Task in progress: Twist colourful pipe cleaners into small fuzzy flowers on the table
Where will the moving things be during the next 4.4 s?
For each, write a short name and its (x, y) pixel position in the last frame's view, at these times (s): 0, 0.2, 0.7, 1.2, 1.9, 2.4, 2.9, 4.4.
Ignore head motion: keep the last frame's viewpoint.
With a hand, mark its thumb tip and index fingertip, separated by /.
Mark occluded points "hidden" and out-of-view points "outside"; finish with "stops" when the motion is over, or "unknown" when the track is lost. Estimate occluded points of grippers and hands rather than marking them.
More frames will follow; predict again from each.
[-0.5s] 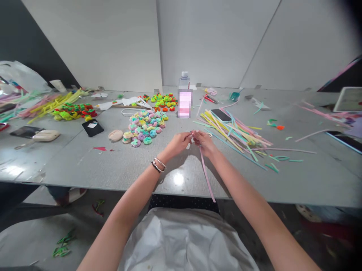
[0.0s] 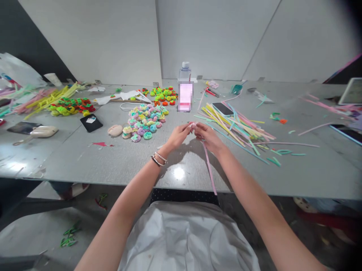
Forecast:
pink and white pipe cleaner piece: (195, 128) (195, 127) (202, 128) (199, 126) (197, 124) (197, 126) (199, 128) (194, 125)
left hand: (193, 125)/(191, 134) (194, 124)/(190, 135) (195, 133)/(199, 122) (191, 130)/(196, 123) (195, 125)/(196, 129) (197, 126)/(199, 129) (200, 129)/(201, 131) (193, 118)/(195, 128)
right hand: (193, 127)/(189, 127) (193, 129)/(191, 128) (196, 125)/(198, 129) stops

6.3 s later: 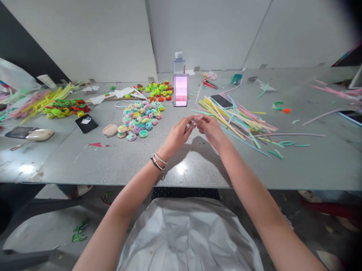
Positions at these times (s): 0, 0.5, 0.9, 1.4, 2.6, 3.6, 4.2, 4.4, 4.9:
left hand: (194, 128)/(197, 118) (194, 122)/(197, 121) (195, 123)/(199, 125) (195, 126)/(198, 122) (190, 119)/(192, 125) (191, 120)/(196, 120) (191, 124)/(193, 117) (191, 123)/(190, 118) (191, 120)/(193, 119)
right hand: (194, 118)/(197, 123) (192, 121)/(190, 118) (192, 121)/(193, 124) (193, 120)/(197, 123) (189, 120)/(189, 121) (190, 121)/(187, 120) (192, 120)/(193, 123) (191, 120)/(191, 122) (192, 118)/(193, 119)

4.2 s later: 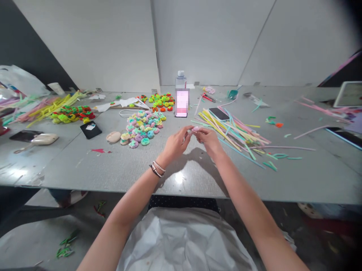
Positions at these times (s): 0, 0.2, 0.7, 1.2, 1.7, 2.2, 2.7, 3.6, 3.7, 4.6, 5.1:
left hand: (192, 135)/(193, 128) (191, 134)/(191, 129) (191, 132)/(193, 130) (191, 134)/(191, 137) (192, 135)/(192, 140) (189, 130)/(186, 138) (192, 138)/(193, 129) (192, 132)/(195, 135) (192, 133)/(194, 133) (192, 133)/(188, 143) (190, 138)/(194, 126)
right hand: (193, 131)/(193, 134) (192, 132)/(191, 133) (193, 130)/(193, 131) (190, 132)/(190, 132) (190, 132)/(193, 135) (189, 133)/(186, 131) (193, 129)/(194, 133) (191, 131)/(189, 129) (191, 131)/(190, 131) (192, 132)/(193, 134) (193, 130)/(195, 133)

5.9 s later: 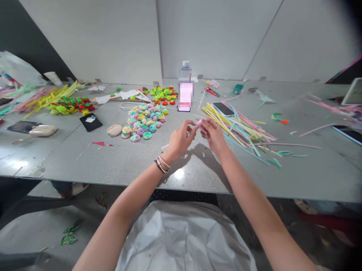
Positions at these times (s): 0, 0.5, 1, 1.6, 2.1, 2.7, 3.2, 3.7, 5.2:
left hand: (197, 129)/(194, 125) (197, 129)/(193, 125) (196, 129)/(191, 125) (196, 130)/(189, 127) (195, 132)/(193, 126) (192, 130)/(192, 127) (192, 128)/(194, 127) (191, 125)/(194, 130) (192, 131)/(195, 132)
right hand: (203, 120)/(201, 125) (200, 122)/(200, 128) (203, 120)/(200, 121) (199, 123)/(200, 128) (200, 122)/(200, 125) (195, 125)/(193, 126) (195, 125)/(192, 121) (196, 123)/(195, 126) (196, 124)/(196, 128)

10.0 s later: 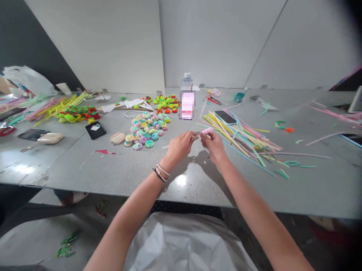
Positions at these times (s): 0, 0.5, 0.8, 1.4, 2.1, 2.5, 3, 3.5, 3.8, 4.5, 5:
left hand: (196, 138)/(195, 137) (196, 140)/(197, 137) (193, 137)/(194, 136) (199, 139)/(197, 135) (197, 138)/(195, 134) (194, 137)/(194, 138) (196, 138)/(194, 134) (194, 140)/(193, 140) (194, 139)/(194, 135) (198, 139)/(196, 129) (198, 137)/(196, 142)
right hand: (200, 132)/(202, 137) (200, 133)/(201, 137) (201, 132)/(201, 133) (201, 132)/(203, 136) (200, 134)/(201, 135) (201, 134)/(199, 130) (200, 132)/(199, 133) (198, 133)/(196, 134) (198, 133)/(197, 135) (201, 132)/(199, 134) (203, 132)/(201, 135)

